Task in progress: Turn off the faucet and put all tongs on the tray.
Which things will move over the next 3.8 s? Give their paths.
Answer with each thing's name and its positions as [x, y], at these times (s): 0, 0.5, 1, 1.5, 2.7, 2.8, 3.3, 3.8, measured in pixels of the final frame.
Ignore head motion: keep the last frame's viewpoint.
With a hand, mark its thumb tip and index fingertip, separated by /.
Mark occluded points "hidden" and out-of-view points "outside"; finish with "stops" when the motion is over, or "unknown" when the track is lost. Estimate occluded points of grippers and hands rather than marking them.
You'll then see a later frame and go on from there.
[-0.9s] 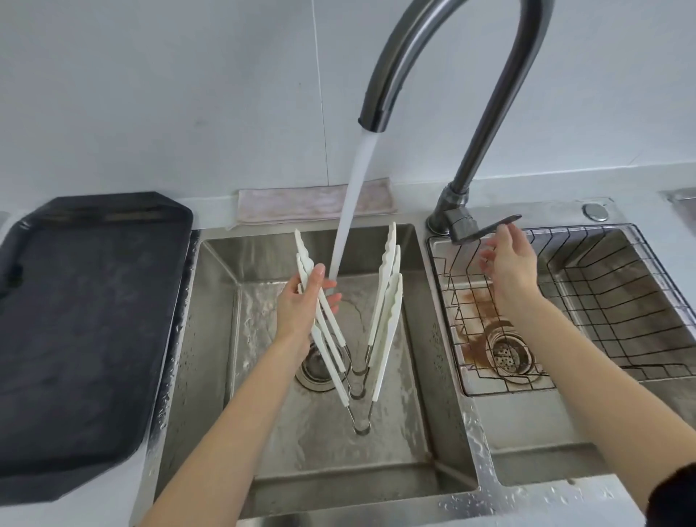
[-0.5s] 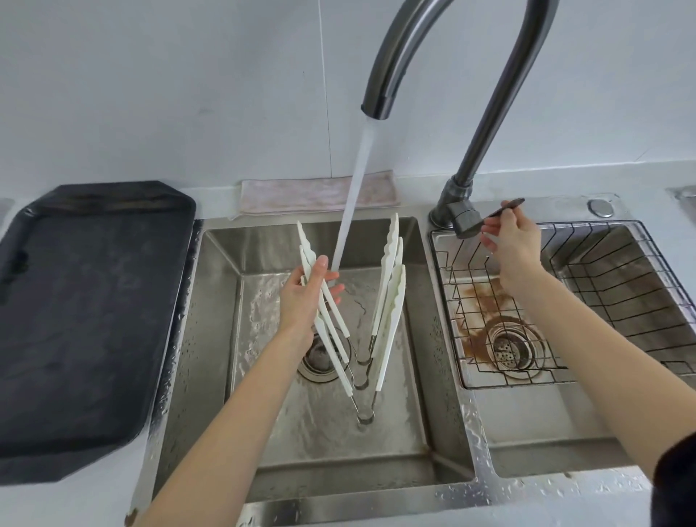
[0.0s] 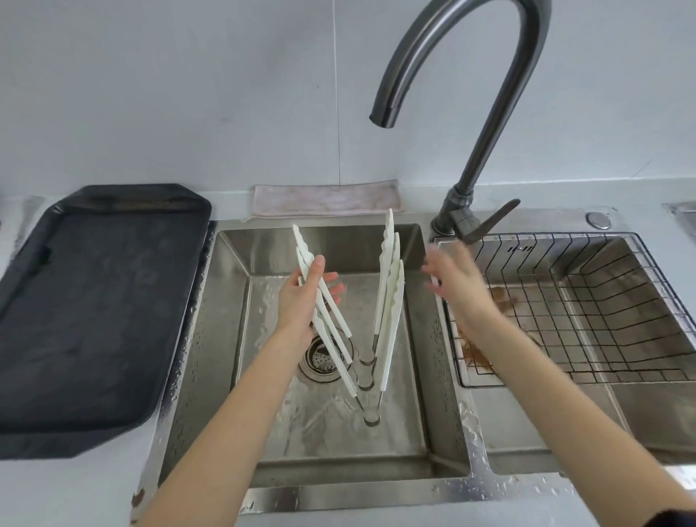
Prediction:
bunch of three white tongs: [358, 313] [371, 329] [359, 313] [355, 311] [160, 305] [146, 296] [143, 268] [145, 269]
left hand: [323, 257]/[325, 263] [338, 275]/[335, 279] [335, 291]/[339, 288] [330, 293]/[331, 281] [132, 280]/[134, 280] [124, 273]/[124, 273] [118, 249]/[124, 251] [125, 264]/[108, 247]
right hand: [426, 246]/[451, 234] [385, 293]/[389, 304] [374, 294]/[378, 295] [366, 297]/[372, 298] [177, 293]/[182, 295] [163, 285]/[166, 286] [158, 258]/[182, 268] [165, 252]/[179, 248]

